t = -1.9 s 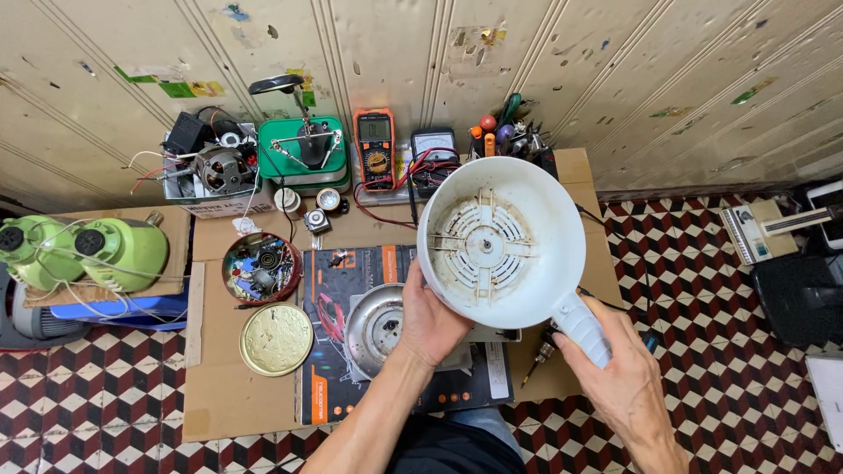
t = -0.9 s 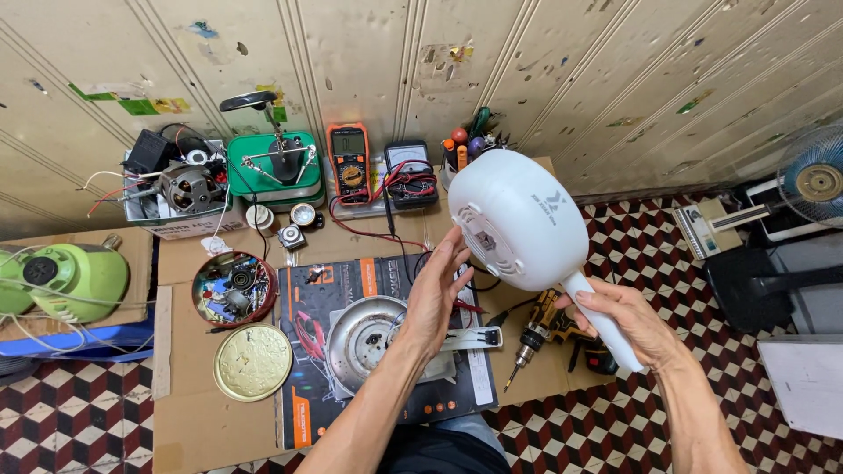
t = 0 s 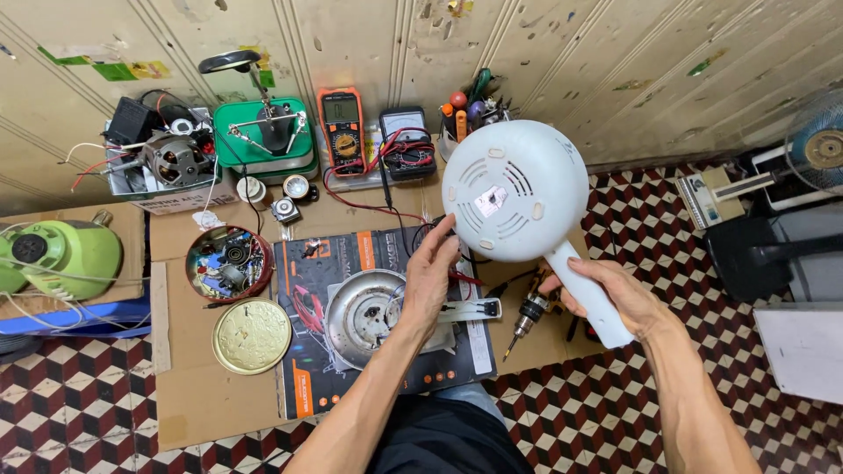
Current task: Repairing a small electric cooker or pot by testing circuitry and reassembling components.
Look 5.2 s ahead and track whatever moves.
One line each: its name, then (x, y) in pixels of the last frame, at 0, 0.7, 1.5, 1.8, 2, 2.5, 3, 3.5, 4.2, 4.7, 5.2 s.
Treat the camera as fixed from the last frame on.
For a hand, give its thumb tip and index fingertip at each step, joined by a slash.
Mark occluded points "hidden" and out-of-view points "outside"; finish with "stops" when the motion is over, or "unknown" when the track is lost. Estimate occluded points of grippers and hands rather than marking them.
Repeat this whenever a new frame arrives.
white plastic cooker housing with handle: (516, 194) (503, 201) (493, 198) (485, 204) (466, 209) (448, 215) (441, 219) stops
left hand: (454, 241)/(454, 218) (451, 254)/(449, 225) (488, 381)/(492, 374) (466, 364)/(466, 351) (445, 361)/(444, 350) (426, 416)/(419, 406) (436, 402)/(431, 392) (424, 411)/(420, 401) (428, 407)/(424, 396) (419, 317)/(401, 298) (418, 307)/(411, 298)
right hand: (571, 263)/(547, 289) (554, 265)/(526, 278) (532, 273)/(549, 250) (535, 268)/(545, 236) (529, 250)/(524, 217) (515, 226)/(506, 202) (476, 277)/(470, 271) (431, 295)/(428, 290) (432, 293)/(415, 277) (432, 296)/(419, 281) (430, 286)/(418, 275)

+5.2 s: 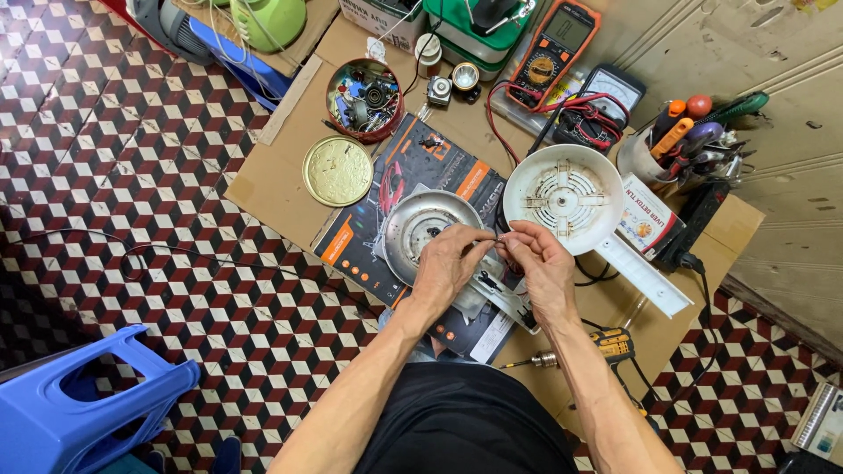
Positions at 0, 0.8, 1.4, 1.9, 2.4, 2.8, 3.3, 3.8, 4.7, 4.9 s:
white plastic cooker housing with handle: (566, 201) (566, 201) (566, 201) (566, 201) (566, 201) (573, 203) (584, 198) (634, 158) stops
left hand: (488, 246)/(490, 234) (488, 248)/(492, 237) (492, 256)/(495, 244) (504, 258)/(504, 230) (520, 260)/(520, 248) (520, 255)/(520, 240) (519, 254)/(519, 238) (509, 257)/(511, 241) (492, 249)/(494, 233) (492, 244)/(495, 229)
right hand: (512, 241)/(510, 224) (512, 242)/(508, 229) (513, 242)/(510, 239) (521, 244)/(516, 240) (534, 258)/(526, 255) (628, 274)/(668, 234) (638, 298)/(652, 274) (666, 299)/(623, 292) (671, 288)/(614, 290) (668, 285)/(612, 287)

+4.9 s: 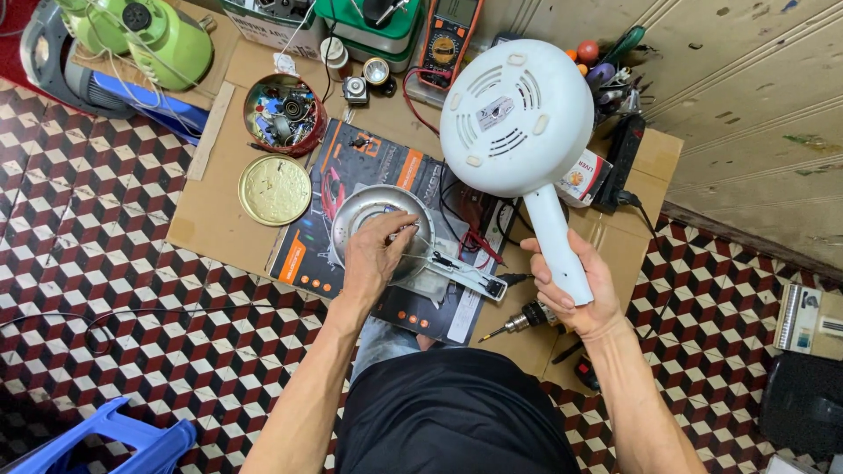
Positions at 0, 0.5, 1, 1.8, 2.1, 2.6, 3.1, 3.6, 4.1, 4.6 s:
white plastic cooker housing with handle: (518, 121) (475, 149) (453, 149) (460, 153) (466, 152) (466, 150) (451, 145) (457, 101) (449, 106) (449, 150)
left hand: (413, 231)/(413, 216) (431, 254)/(436, 242) (426, 255)/(434, 243) (427, 253)/(433, 242) (428, 251)/(434, 239) (429, 254)/(435, 241) (431, 254)/(434, 243) (432, 256)/(436, 248) (429, 253)/(434, 242) (411, 255)/(420, 231)
right hand: (573, 232)/(527, 245) (517, 240)/(521, 241) (507, 225)/(519, 203) (509, 235)/(520, 211) (473, 263)/(469, 259) (523, 240)/(536, 217) (490, 237)/(478, 220) (502, 220)/(520, 190) (510, 207)/(502, 200) (524, 215)/(523, 208)

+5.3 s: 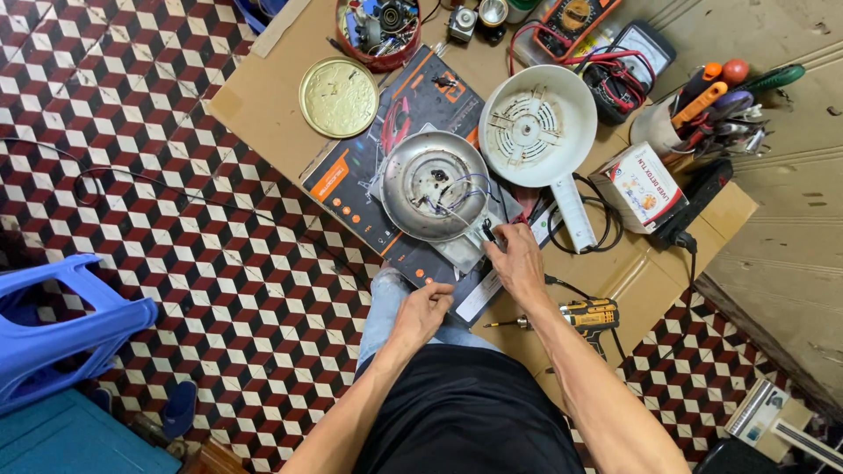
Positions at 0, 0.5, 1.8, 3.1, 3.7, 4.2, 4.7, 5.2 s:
metal inner pot with wires and handle: (436, 186) (430, 182) (440, 184) (441, 180) (447, 183) stops
left hand: (450, 299)/(451, 290) (459, 285)/(461, 278) (475, 251)/(472, 255) (475, 254)/(466, 251) (445, 251)/(450, 250) (463, 260)/(464, 257) (486, 244)/(485, 246) (487, 246)/(485, 255)
right hand: (486, 244)/(497, 232) (494, 239)/(499, 230) (490, 253)/(501, 240) (508, 213)/(506, 202) (494, 248)/(508, 234) (514, 262)/(521, 253) (513, 267)/(518, 260) (514, 267)/(517, 263)

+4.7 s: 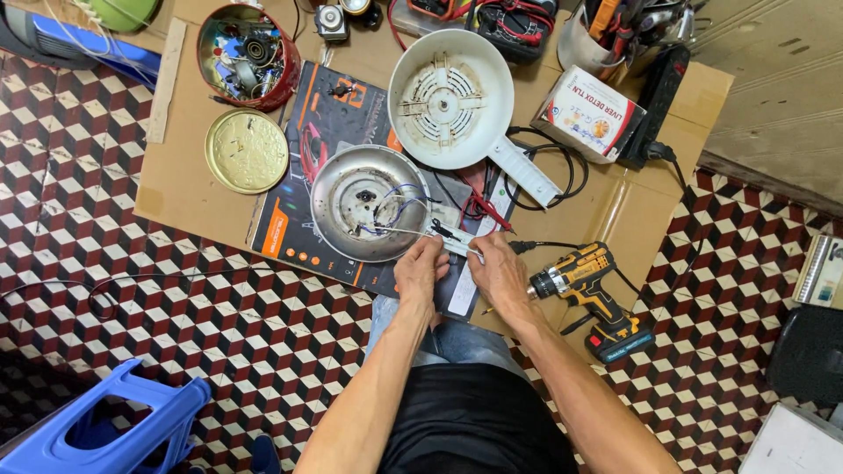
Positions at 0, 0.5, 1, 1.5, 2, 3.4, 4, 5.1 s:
metal inner pot with wires and handle: (371, 203) (369, 203) (369, 204) (371, 203) (356, 189) (404, 178) (360, 178) (343, 185)
left hand: (437, 239)/(440, 239) (441, 238)/(444, 247) (442, 242)/(444, 255) (443, 240)/(438, 248) (425, 232)/(421, 238) (433, 236)/(432, 245) (421, 222)/(417, 232) (415, 227)/(416, 241)
right hand: (469, 255)/(473, 245) (469, 255)/(472, 249) (462, 246)/(466, 236) (474, 244)/(478, 238) (515, 256)/(516, 253) (231, 161)/(229, 156) (480, 215)/(479, 214) (447, 230)/(445, 226)

